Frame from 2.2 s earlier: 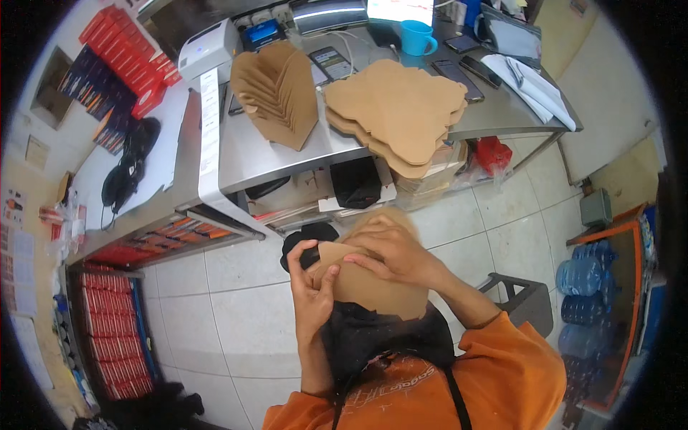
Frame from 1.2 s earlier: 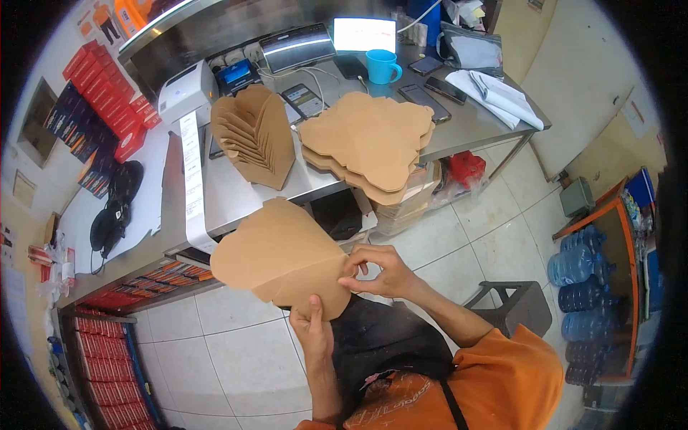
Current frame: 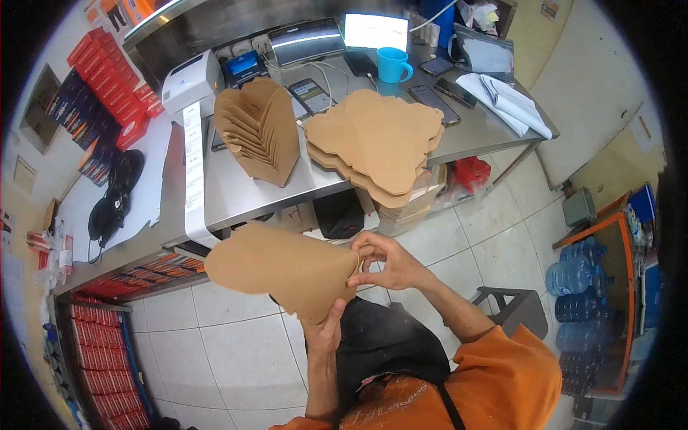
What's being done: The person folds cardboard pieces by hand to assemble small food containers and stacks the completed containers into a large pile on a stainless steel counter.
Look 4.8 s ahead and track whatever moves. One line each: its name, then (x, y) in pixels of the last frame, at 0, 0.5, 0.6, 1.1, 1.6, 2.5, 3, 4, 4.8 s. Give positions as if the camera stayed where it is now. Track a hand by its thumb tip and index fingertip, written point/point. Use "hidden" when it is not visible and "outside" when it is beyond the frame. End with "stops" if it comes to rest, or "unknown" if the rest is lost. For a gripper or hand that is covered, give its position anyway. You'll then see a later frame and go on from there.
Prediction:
brown cardboard food container: (292, 269) (311, 279) (308, 268) (342, 283) (332, 296) (339, 313) (330, 268) (322, 251) (317, 259)
left hand: (340, 299)/(319, 274) (338, 304)/(334, 286) (339, 304)/(335, 286) (340, 301)/(335, 275) (321, 302)/(323, 284) (329, 305)/(333, 296) (347, 296)/(344, 278) (332, 284)/(326, 270) (318, 284)/(311, 265)
right hand: (352, 284)/(355, 255) (359, 290)/(367, 262) (360, 295)/(373, 267) (353, 294)/(329, 247) (340, 270)/(337, 262) (356, 291)/(353, 285) (378, 304)/(354, 286) (349, 282)/(342, 271) (348, 264)/(357, 259)

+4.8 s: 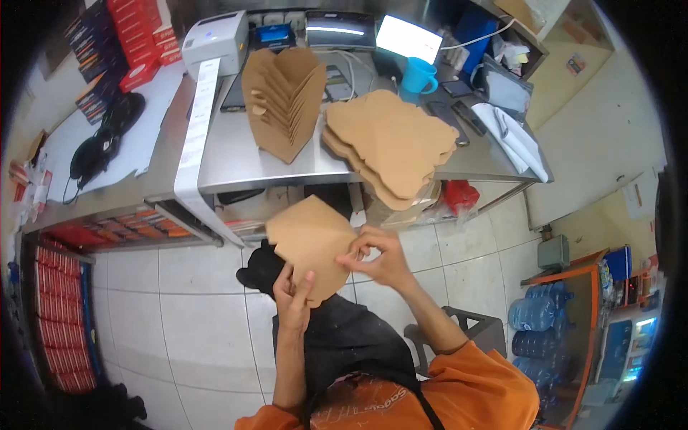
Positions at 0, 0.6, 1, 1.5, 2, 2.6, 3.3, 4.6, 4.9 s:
brown cardboard food container: (313, 245) (314, 265) (327, 258) (333, 300) (335, 288) (339, 300) (310, 248) (254, 272) (270, 278)
stack of nested cardboard containers: (284, 102) (284, 102) (284, 102) (284, 102) (284, 102) (284, 102) (284, 102) (267, 109) (256, 117)
left hand: (309, 271)/(303, 250) (309, 274)/(312, 257) (339, 281)/(335, 266) (330, 294)/(330, 285) (326, 287)/(324, 269) (328, 287)/(329, 273) (357, 268)/(332, 241) (278, 295)/(233, 282) (251, 276)/(227, 271)
right hand: (343, 256)/(353, 253) (350, 267)/(347, 240) (346, 271)/(339, 229) (334, 284)/(327, 273) (356, 272)/(346, 265) (366, 286)/(360, 287) (337, 279)/(345, 226) (286, 161)/(329, 102) (266, 156)/(293, 87)

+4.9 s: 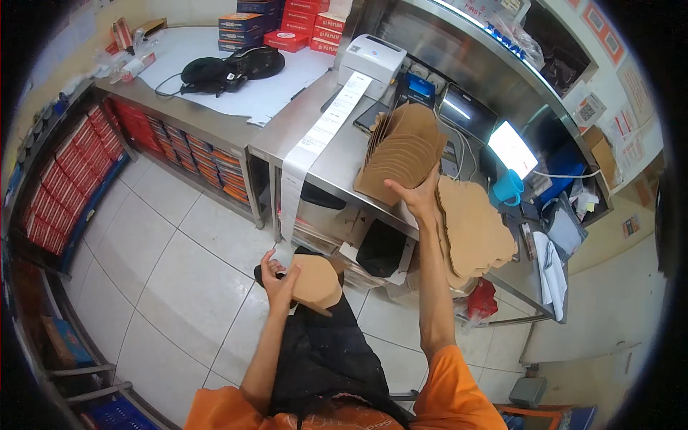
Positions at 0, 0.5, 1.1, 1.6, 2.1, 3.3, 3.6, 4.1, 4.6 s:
brown cardboard food container: (315, 282) (328, 322) (315, 261) (329, 266) (335, 280) hidden hidden hidden hidden
stack of nested cardboard containers: (401, 154) (409, 176) (415, 230) (390, 241) (398, 253) (373, 177) (399, 139) stops
brown cardboard food container: (473, 227) (473, 227) (473, 227) (473, 227) (473, 227) (473, 227) (473, 227) (473, 227) (488, 219)
left hand: (301, 271)/(279, 253) (320, 303)/(313, 293) (271, 262)/(291, 224) (294, 267)/(312, 234) (305, 289)/(300, 250) (385, 227)/(359, 185) (387, 194)/(356, 153) (329, 280)/(332, 274) (344, 316)/(350, 314)
right hand: (387, 187)/(431, 148) (395, 210)/(443, 181) (410, 267)/(425, 233) (385, 276)/(395, 251) (374, 286)/(397, 238) (422, 245)/(451, 218) (447, 251)/(471, 237) (451, 254)/(464, 248) (489, 239)/(493, 246)

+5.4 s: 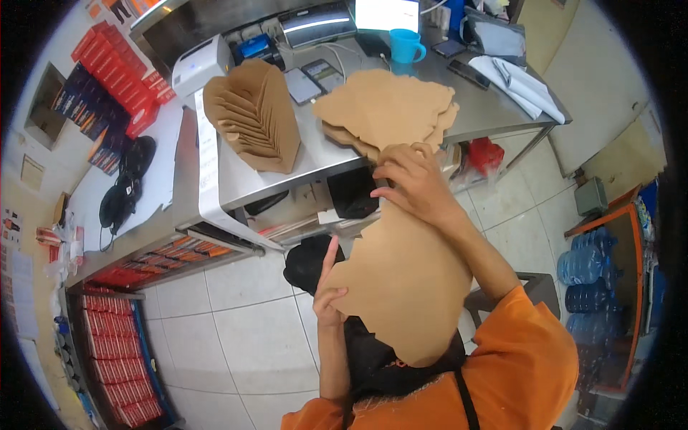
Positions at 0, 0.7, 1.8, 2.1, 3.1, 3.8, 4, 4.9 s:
brown cardboard food container: (403, 274) (355, 256) (351, 282) (357, 272) (371, 261) (349, 244) (332, 245) (338, 261)
left hand: (344, 291)/(331, 239) (324, 254)/(304, 238) (332, 263)/(338, 249) (326, 253)/(337, 235) (354, 250)/(343, 243) (302, 262)/(328, 237) (330, 257)/(320, 237) (334, 276)/(333, 254)
right hand: (382, 191)/(389, 183) (361, 229)/(355, 223) (375, 257)/(359, 248) (360, 237)/(350, 218) (367, 244)/(363, 237) (383, 262)/(383, 252) (370, 252)/(372, 245) (365, 259)/(368, 230)

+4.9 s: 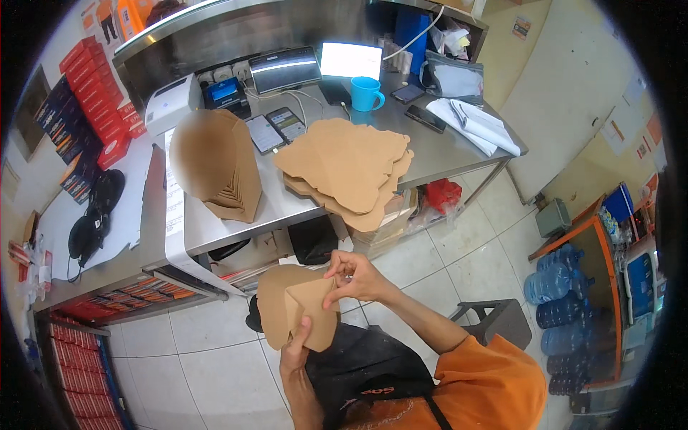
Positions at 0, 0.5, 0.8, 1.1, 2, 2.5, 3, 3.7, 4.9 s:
brown cardboard food container: (300, 306) (290, 292) (293, 301) (293, 312) (277, 281) (278, 295) (273, 284) (307, 313) (285, 317)
left hand: (297, 320)/(295, 299) (316, 314)/(315, 302) (303, 319)/(304, 305) (290, 316)/(280, 296) (289, 304)/(289, 293) (283, 313)/(285, 298) (299, 313)/(288, 287) (294, 315)/(297, 302) (265, 309)/(262, 311)
right hand: (325, 303)/(327, 277) (331, 283)/(322, 253) (303, 291)/(288, 264) (301, 294)/(294, 284) (309, 288)/(319, 283) (311, 299)/(310, 276) (300, 298)/(284, 253) (300, 281)/(296, 276) (301, 290)/(296, 284)

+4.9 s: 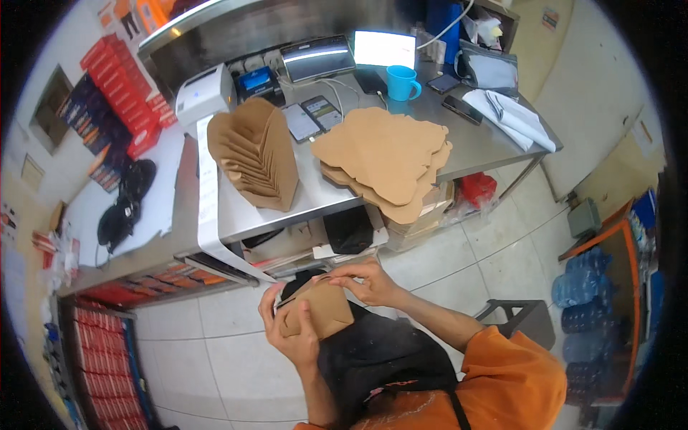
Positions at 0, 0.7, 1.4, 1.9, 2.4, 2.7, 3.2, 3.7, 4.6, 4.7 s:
brown cardboard food container: (318, 309) (326, 306) (342, 319) (342, 327) (335, 315) (320, 294) (304, 268) (335, 343) (250, 329) (252, 323)
left hand: (298, 300)/(295, 301) (331, 302)/(303, 290) (321, 313)/(314, 298) (330, 317)/(327, 303) (336, 315)/(330, 308) (314, 296)/(299, 281) (273, 327)/(261, 289) (288, 309)/(314, 300) (220, 349)/(224, 317) (219, 349)/(225, 318)
right hand: (335, 281)/(331, 275) (330, 276)/(323, 270) (347, 299)/(336, 298) (363, 313)/(351, 311) (350, 308)/(336, 286) (339, 316)/(314, 262) (316, 312)/(312, 264) (355, 344)/(302, 292) (284, 192)/(284, 131) (284, 201)/(285, 135)

